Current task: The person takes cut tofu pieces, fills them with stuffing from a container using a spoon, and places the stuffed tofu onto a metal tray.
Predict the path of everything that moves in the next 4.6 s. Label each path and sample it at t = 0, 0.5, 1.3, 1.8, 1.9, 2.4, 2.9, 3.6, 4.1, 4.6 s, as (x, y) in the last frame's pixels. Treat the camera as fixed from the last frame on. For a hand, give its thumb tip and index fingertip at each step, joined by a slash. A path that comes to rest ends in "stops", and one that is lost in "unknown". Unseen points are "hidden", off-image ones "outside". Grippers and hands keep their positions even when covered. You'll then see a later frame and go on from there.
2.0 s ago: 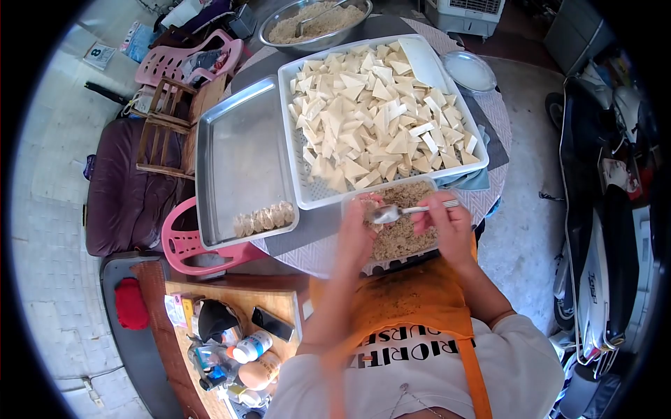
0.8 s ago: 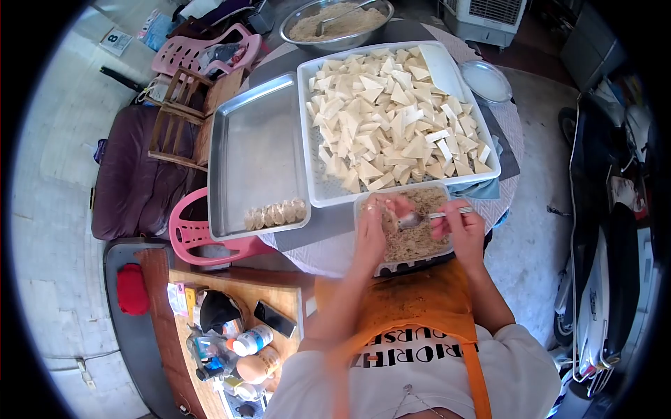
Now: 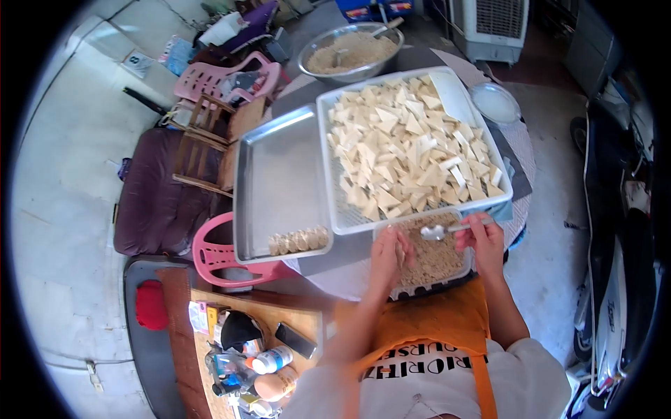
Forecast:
metal spoon: (451, 229) (447, 234) (455, 230) (445, 237) (441, 241) stops
triangular tofu piece: (399, 251) (402, 254) (402, 252) (318, 250) (306, 249) (261, 246) (261, 246) (263, 243) (385, 235) (402, 244)
left hand: (393, 228)/(404, 241) (394, 232)/(404, 252) (392, 230)/(400, 252) (338, 221)/(353, 236) (294, 213)/(313, 219) (262, 242)/(263, 236) (256, 247)/(265, 234) (256, 229)/(256, 228) (381, 216)/(388, 218) (395, 220)/(403, 241)
right hand: (474, 217)/(464, 222) (473, 221)/(462, 226) (480, 218)/(470, 222) (465, 227)/(456, 231) (458, 231)/(452, 235) (454, 234)/(447, 237) stops

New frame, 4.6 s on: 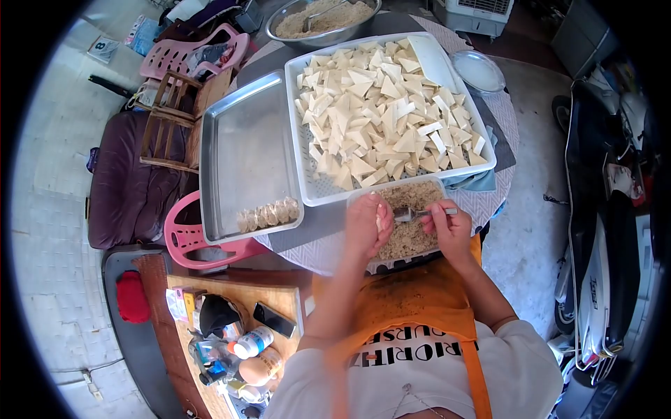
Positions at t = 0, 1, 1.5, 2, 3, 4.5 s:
metal spoon: (419, 214) (433, 207) (428, 209) (411, 224) (436, 205) (426, 207)
left hand: (371, 190)/(380, 214) (372, 197)/(379, 223) (360, 194)/(392, 189) (355, 198)/(393, 200) (364, 200)/(375, 223) (370, 201)/(379, 224)
right hand: (435, 208)/(428, 209) (457, 198)/(446, 202) (457, 199)/(444, 199) (428, 220)/(422, 222) (459, 197)/(449, 199) (444, 198)/(434, 202)

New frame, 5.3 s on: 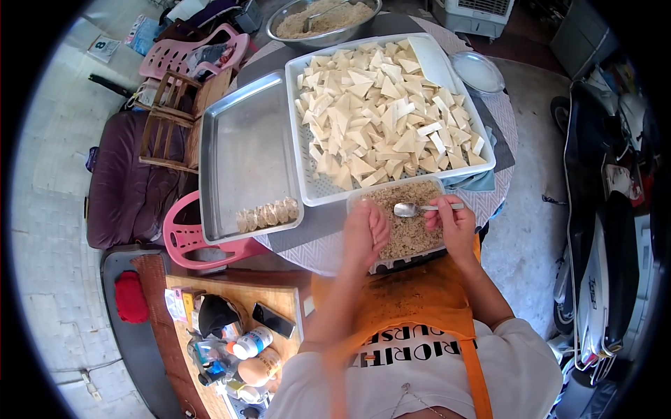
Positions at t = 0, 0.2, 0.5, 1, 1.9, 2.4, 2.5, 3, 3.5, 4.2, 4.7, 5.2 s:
metal spoon: (425, 208) (424, 208) (423, 210) (421, 211) (422, 211) (422, 212) (421, 212) (441, 211) (441, 209) (421, 231) (427, 209) (431, 205)
triangular tofu piece: (374, 224) (371, 227) (252, 198) (231, 223) stops
triangular tofu piece: hidden hidden hidden hidden hidden hidden hidden (330, 175) (363, 197) (382, 209) (373, 209) (380, 212)
left hand: (363, 199)/(373, 221) (359, 201)/(371, 221) (240, 184)/(252, 183) (229, 221)/(230, 209) (313, 151)/(308, 153) (319, 173)/(319, 161) (326, 174)/(326, 160) (332, 173)/(322, 164) (358, 192)/(361, 173) (384, 213)/(387, 187) (377, 208)/(382, 194) (384, 214)/(393, 201)
right hand: (441, 201)/(433, 204) (441, 201)/(432, 203) (439, 202)/(430, 205) (435, 206)/(428, 207) (436, 207)/(429, 208) (433, 208)/(427, 209) (434, 207)/(427, 209) (453, 211)/(448, 211) (433, 207)/(435, 206) (419, 234)/(416, 228) (430, 211)/(425, 207) (445, 195)/(433, 201)

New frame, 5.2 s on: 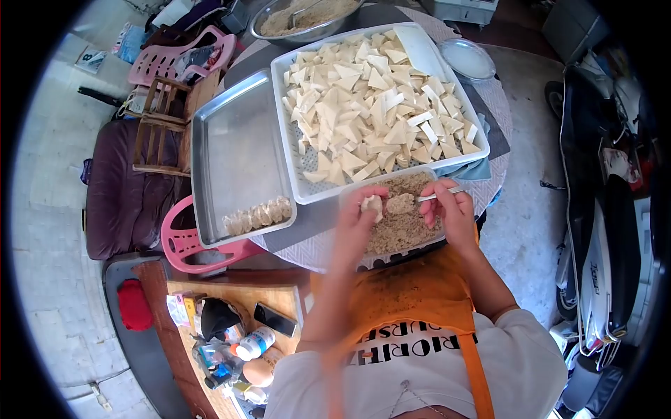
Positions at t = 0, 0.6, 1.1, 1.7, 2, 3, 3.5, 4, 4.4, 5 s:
metal spoon: (424, 198) (413, 198) (417, 203) (407, 205) (403, 205) (419, 202) (431, 197) (426, 194) (401, 214) (402, 210)
triangular tofu piece: (372, 207) (362, 209) (379, 207) (374, 214) (374, 215) (370, 225) (368, 224) (375, 214) (372, 212) (364, 208)
left hand: (376, 210)/(385, 196) (361, 200)/(370, 197) (384, 203)/(389, 201) (354, 190)/(379, 189) (343, 192)/(380, 192) (358, 197)/(373, 220) (357, 193)/(365, 221) (358, 194)/(376, 193) (344, 192)/(376, 193) (331, 195)/(370, 190)
right hand: (438, 187)/(425, 194) (414, 190)/(410, 198) (424, 192)/(414, 201) (417, 200)/(408, 203) (412, 202)/(402, 201) (426, 199)/(418, 199) (439, 194)/(430, 192) (440, 190)/(430, 189) (404, 211)/(398, 210) (410, 207)/(401, 208)

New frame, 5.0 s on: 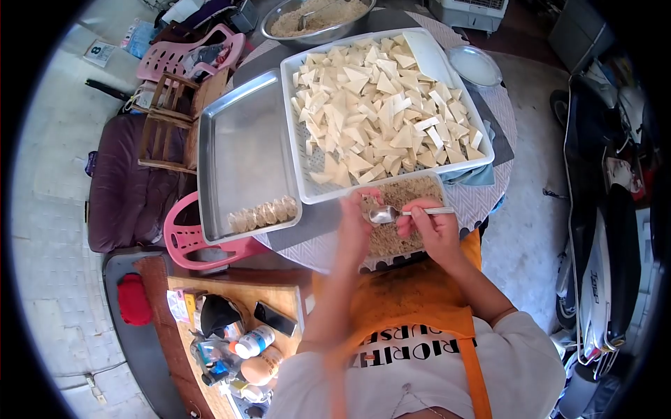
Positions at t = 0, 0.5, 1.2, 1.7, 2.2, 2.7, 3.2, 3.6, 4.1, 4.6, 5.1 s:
metal spoon: (407, 213) (419, 213) (416, 215) (416, 215) (417, 216) (423, 210) (430, 203) (425, 216) (436, 214) (417, 231) (421, 218)
triangular tofu piece: (371, 208) (286, 218) (221, 225) (225, 222) stops
triangular tofu piece: (321, 178) (321, 178) (321, 178) (321, 178) (321, 178) (325, 170) (371, 199) (365, 204) (378, 209) stops
left hand: (337, 196)/(376, 193) (317, 189)/(335, 219) (220, 221)/(220, 215) (227, 229)/(230, 211) (249, 192)/(247, 178) (322, 178)/(320, 169) (363, 200)/(372, 183) (378, 210)/(374, 194) (381, 208)/(381, 192) (382, 213)/(386, 192) (381, 212)/(388, 199)
right hand: (415, 210)/(406, 211) (425, 210)/(418, 210) (421, 212)/(415, 212) (421, 213)/(416, 213) (421, 213)/(416, 213) (439, 205)/(438, 202) (435, 200)/(429, 198) (431, 213)/(425, 212) (443, 212)/(437, 210) (420, 235)/(418, 228) (424, 219)/(422, 214)

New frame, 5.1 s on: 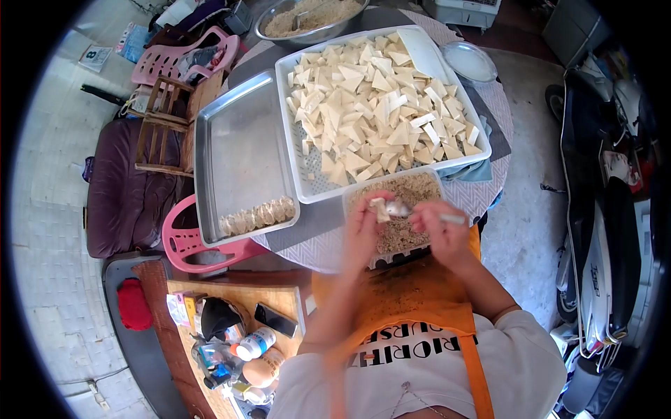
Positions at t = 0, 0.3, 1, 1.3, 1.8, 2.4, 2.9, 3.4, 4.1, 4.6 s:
metal spoon: (419, 214) (415, 194) (416, 204) (433, 196) (422, 206) (434, 199) (432, 201) (430, 209) (426, 206) (432, 198)
left hand: (379, 209)/(386, 196) (377, 204)/(375, 196) (390, 202)/(393, 192) (375, 195)/(383, 186) (371, 189)/(382, 184) (363, 185)/(373, 207) (383, 195)/(382, 216) (385, 196)/(386, 215) (386, 196)/(393, 199) (394, 204)/(397, 192)
right hand: (423, 215)/(420, 209) (409, 196)/(406, 198) (408, 203)/(407, 201) (444, 186)/(435, 192) (431, 196)/(423, 200) (439, 195)/(433, 199) (436, 197)/(431, 201) (435, 204)/(429, 208) (431, 201)/(422, 208) (445, 190)/(436, 194)

